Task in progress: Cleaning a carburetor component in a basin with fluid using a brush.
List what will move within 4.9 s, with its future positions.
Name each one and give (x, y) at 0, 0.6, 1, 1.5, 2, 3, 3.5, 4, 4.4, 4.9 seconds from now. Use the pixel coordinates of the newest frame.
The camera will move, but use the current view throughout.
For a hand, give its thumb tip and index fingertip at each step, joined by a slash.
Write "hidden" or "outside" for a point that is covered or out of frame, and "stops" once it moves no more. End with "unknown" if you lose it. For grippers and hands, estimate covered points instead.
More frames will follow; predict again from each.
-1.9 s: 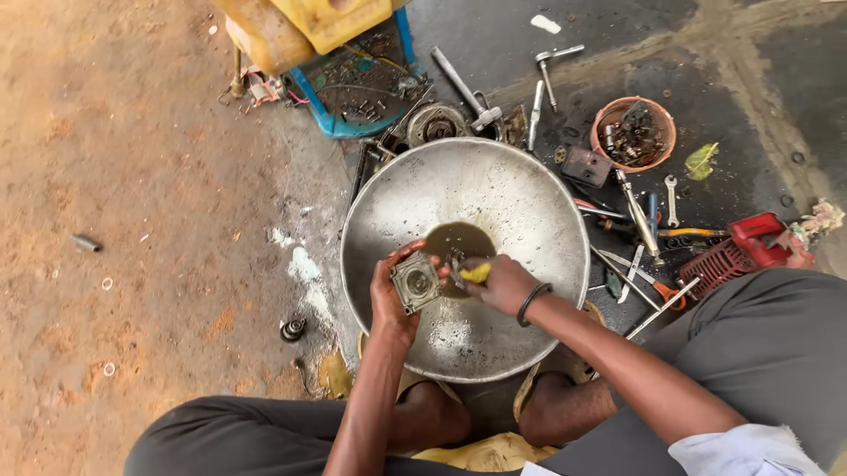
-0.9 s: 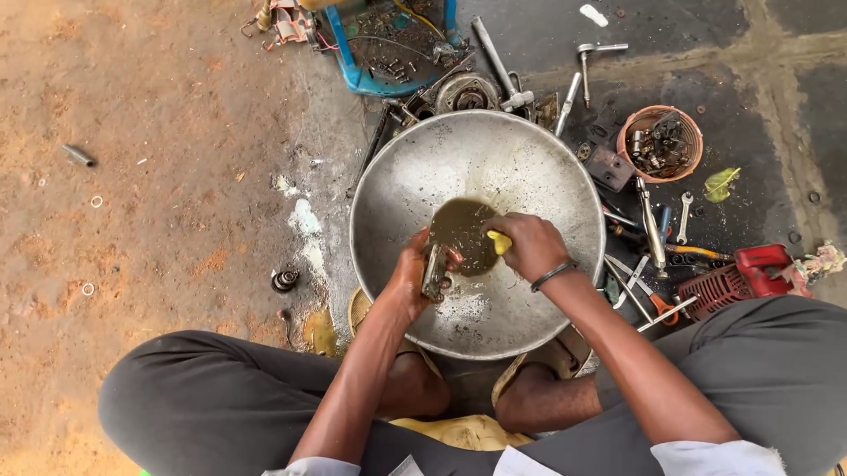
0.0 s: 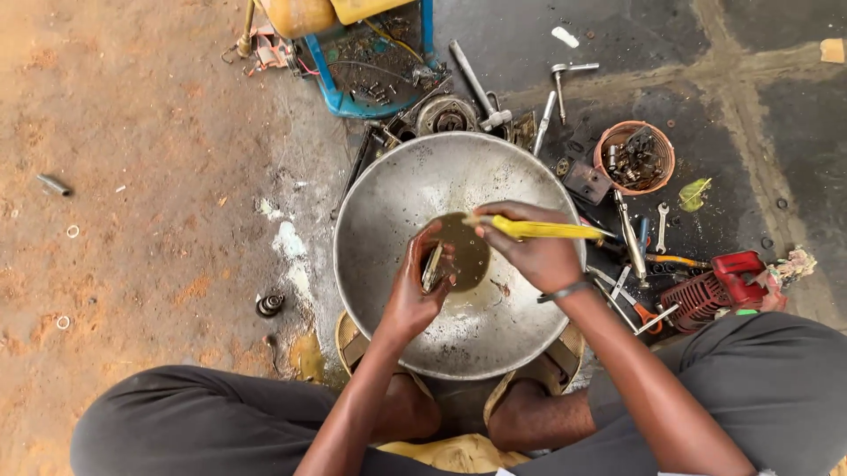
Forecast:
square metal carburetor cover: (431, 266) (427, 262) (415, 265) (420, 282) (443, 275) (425, 283) (444, 286) (439, 287) (426, 276) (459, 272)
yellow-handled paintbrush: (532, 229) (533, 234) (494, 260) (508, 226) (486, 264) (549, 215) (494, 195) stops
left hand: (457, 281)/(445, 236) (447, 269)/(438, 242) (434, 264)/(425, 237) (418, 242)/(415, 255) (428, 250)/(419, 244) (401, 236)/(436, 256) (433, 235)/(460, 257) (436, 240)/(456, 258) (420, 236)/(441, 246) (451, 229)/(468, 231)
right hand: (476, 233)/(477, 216) (483, 226)/(484, 209) (478, 265)/(481, 253) (475, 250)/(469, 231) (452, 271)/(442, 248) (521, 240)/(520, 212) (736, 291)/(742, 289) (706, 285)/(715, 272) outside (638, 391)/(645, 384)

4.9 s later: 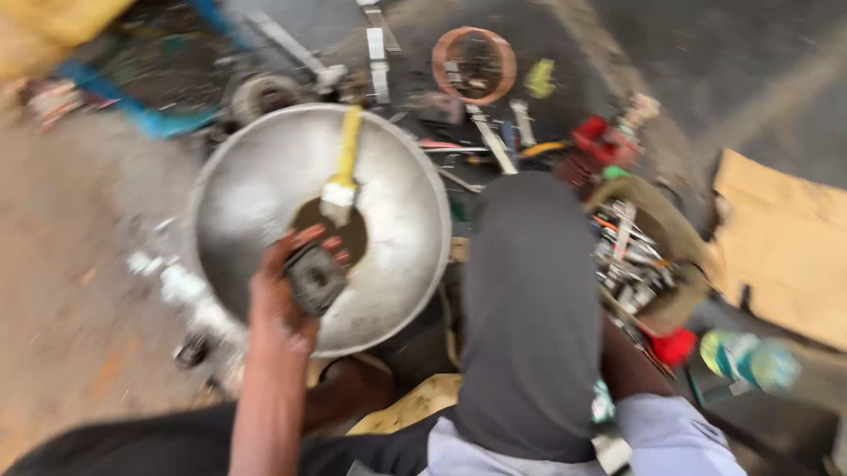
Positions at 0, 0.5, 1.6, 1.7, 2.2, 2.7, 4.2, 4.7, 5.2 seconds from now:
square metal carburetor cover: (315, 278) (268, 287) (326, 245) (323, 243) (315, 233) (309, 232) (305, 238) stops
clear plastic bottle with yellow cap: hidden (553, 40) (307, 192) (320, 182) (334, 181) (334, 176) (340, 191) (336, 199) (348, 170)
left hand: (283, 240)/(306, 234) (215, 244)/(263, 245) (292, 234)/(323, 230) (289, 229)/(320, 223) (275, 219)/(303, 207) (285, 218)/(304, 208) (284, 227)/(286, 205) (282, 211)/(318, 224) (274, 213)/(311, 215)
right hand: (566, 293)/(571, 283) (528, 38)/outside (312, 231)/(322, 158) (323, 222)/(334, 153) (334, 223)/(339, 159) (331, 219)/(337, 156) (327, 236)/(333, 172) (329, 234)/(335, 167) (339, 215)/(353, 150)

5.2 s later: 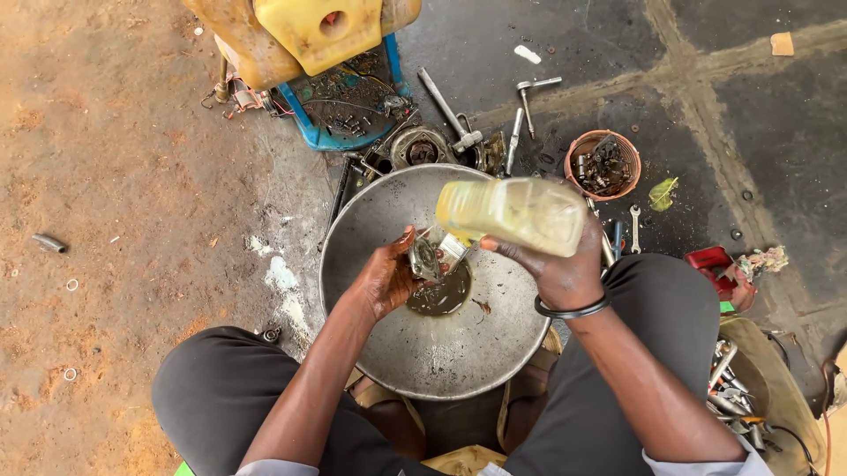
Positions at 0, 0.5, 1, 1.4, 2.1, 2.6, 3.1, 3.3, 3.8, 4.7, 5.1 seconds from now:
square metal carburetor cover: (425, 257) (426, 254) (432, 251) (436, 239) (435, 250) (414, 263) (431, 255) (428, 252) (431, 238) (441, 233) (435, 230)
clear plastic bottle with yellow cap: (512, 216) (522, 212) (543, 212) (555, 211) (522, 212) (630, 263) (613, 325) (607, 347) (552, 355) stops
left hand: (411, 225)/(434, 235) (408, 225)/(429, 227) (431, 239)/(435, 220) (455, 271)/(435, 195) (457, 271)/(428, 207) (435, 276)/(402, 233) (434, 252)/(420, 241) (431, 249)/(417, 238) (428, 237)/(414, 225) (437, 235)/(427, 222) (433, 238)/(427, 222)
right hand: (490, 248)/(517, 200) (498, 249)/(528, 195) (506, 249)/(530, 195) (518, 247)/(554, 189) (510, 247)/(539, 197) (640, 245)/(644, 252) (602, 350)/(602, 328) (604, 308)/(615, 301) (449, 315)/(443, 292) (447, 331)/(438, 318) (463, 321)/(455, 313)

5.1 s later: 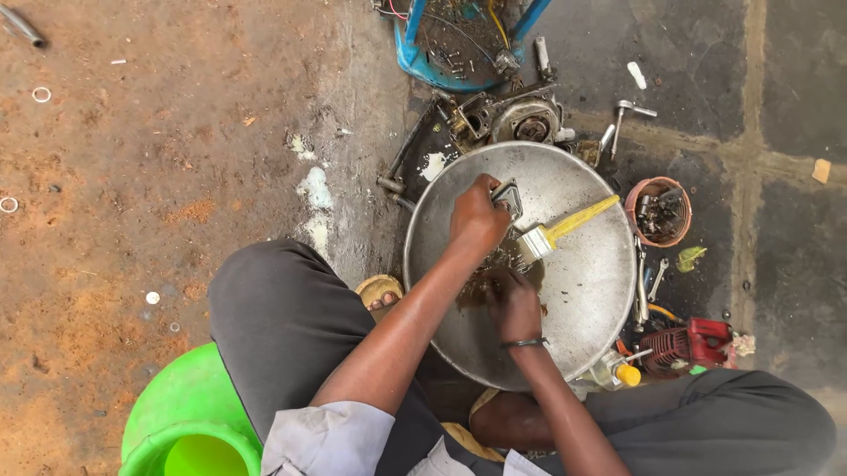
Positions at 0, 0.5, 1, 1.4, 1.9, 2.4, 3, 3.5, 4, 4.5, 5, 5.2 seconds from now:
square metal carburetor cover: (506, 201) (506, 206) (508, 207) (509, 237) (518, 245) (524, 244) (521, 235) (552, 227) (555, 233) (563, 237) (667, 201) (632, 181)
small metal pins: hidden hidden hidden (552, 273) hidden hidden hidden hidden hidden hidden (513, 229) (508, 228)
left hand: (503, 209)/(498, 189) (503, 212)/(497, 189) (500, 219)/(496, 192) (503, 230)/(502, 219) (512, 227)/(515, 226) (516, 228)/(519, 229) (514, 232)/(512, 225) (534, 244)/(557, 214) (547, 227)/(556, 213) (540, 226)/(547, 220) (513, 226)/(522, 220) (508, 231)/(516, 224)
right hand: (485, 299)/(480, 288) (489, 285)/(491, 265) (502, 292)/(502, 276) (529, 273)/(531, 255) (531, 267)/(561, 228) (507, 278)/(546, 222) (502, 262)/(529, 228) (547, 245)/(555, 229) (564, 234)/(572, 216) (539, 269)/(585, 217) (633, 223)/(681, 202) (611, 197)/(643, 184)

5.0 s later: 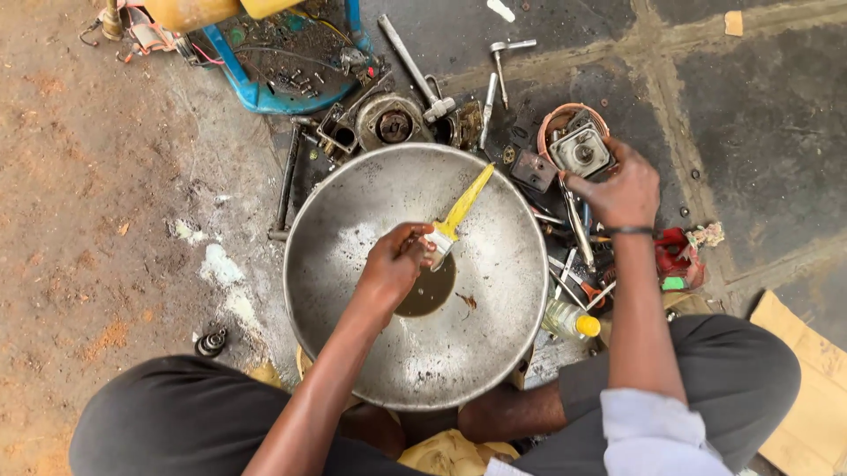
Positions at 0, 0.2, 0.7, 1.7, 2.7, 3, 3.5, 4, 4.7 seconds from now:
square metal carburetor cover: (581, 152) (551, 133) (518, 141) stops
yellow-handled paintbrush: (455, 214) (455, 214) (455, 214) (455, 214) (455, 214) (455, 214) (455, 214) (455, 214) (510, 210)
grimy metal carburetor body with flange: (463, 124) (463, 124) (463, 124) (463, 124) (463, 124) (463, 124) (502, 111) (443, 250) (410, 230)
small metal pins: (426, 246) (423, 245) (420, 236) (413, 215) (399, 222) (398, 224) (405, 216) hidden hidden
left hand: (423, 245)/(435, 230) (422, 249)/(431, 237) (428, 241)/(430, 235) (422, 213)/(427, 201) (416, 212)/(416, 207) (413, 215)/(414, 213) (422, 210)/(419, 204) (432, 220)/(412, 227) (418, 213)/(372, 227)
right hand: (560, 182)/(603, 142) (539, 153)/(568, 126) (505, 140)/(531, 123) (425, 337)/(419, 304) (605, 179)/(597, 182) (515, 141)/(526, 140) (521, 124)/(528, 120) (471, 231)/(469, 219) (485, 210)/(509, 173)

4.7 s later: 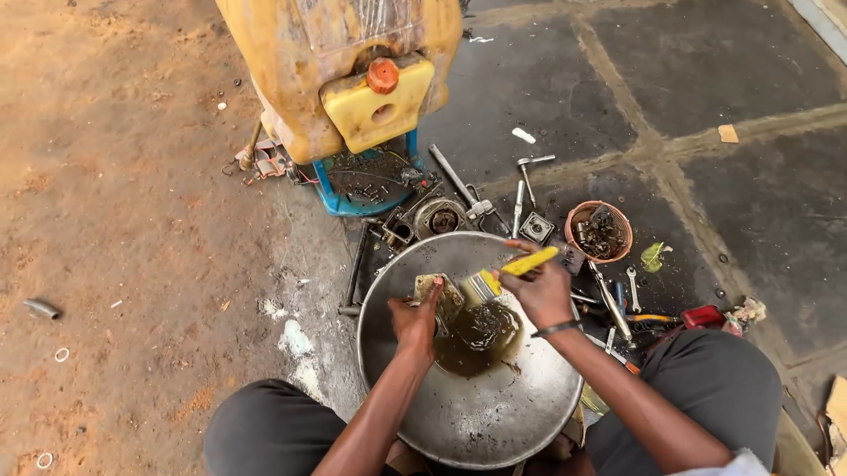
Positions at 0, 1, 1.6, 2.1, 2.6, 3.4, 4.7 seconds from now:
yellow-handled paintbrush: (510, 271) (504, 312) (507, 342) (509, 323) (503, 347) (474, 349) (501, 339)
left hand: (443, 284)/(409, 301) (441, 287)/(382, 294) (424, 281)/(411, 281) (413, 274)/(391, 277) (403, 266)/(384, 291) (416, 270)/(399, 285) (410, 268)/(423, 270)
right hand: (494, 276)/(510, 246) (485, 309)/(487, 295) (484, 333)/(483, 316) (481, 315)/(485, 293) (490, 337)/(489, 317) (454, 337)/(455, 313) (462, 326)/(460, 315)

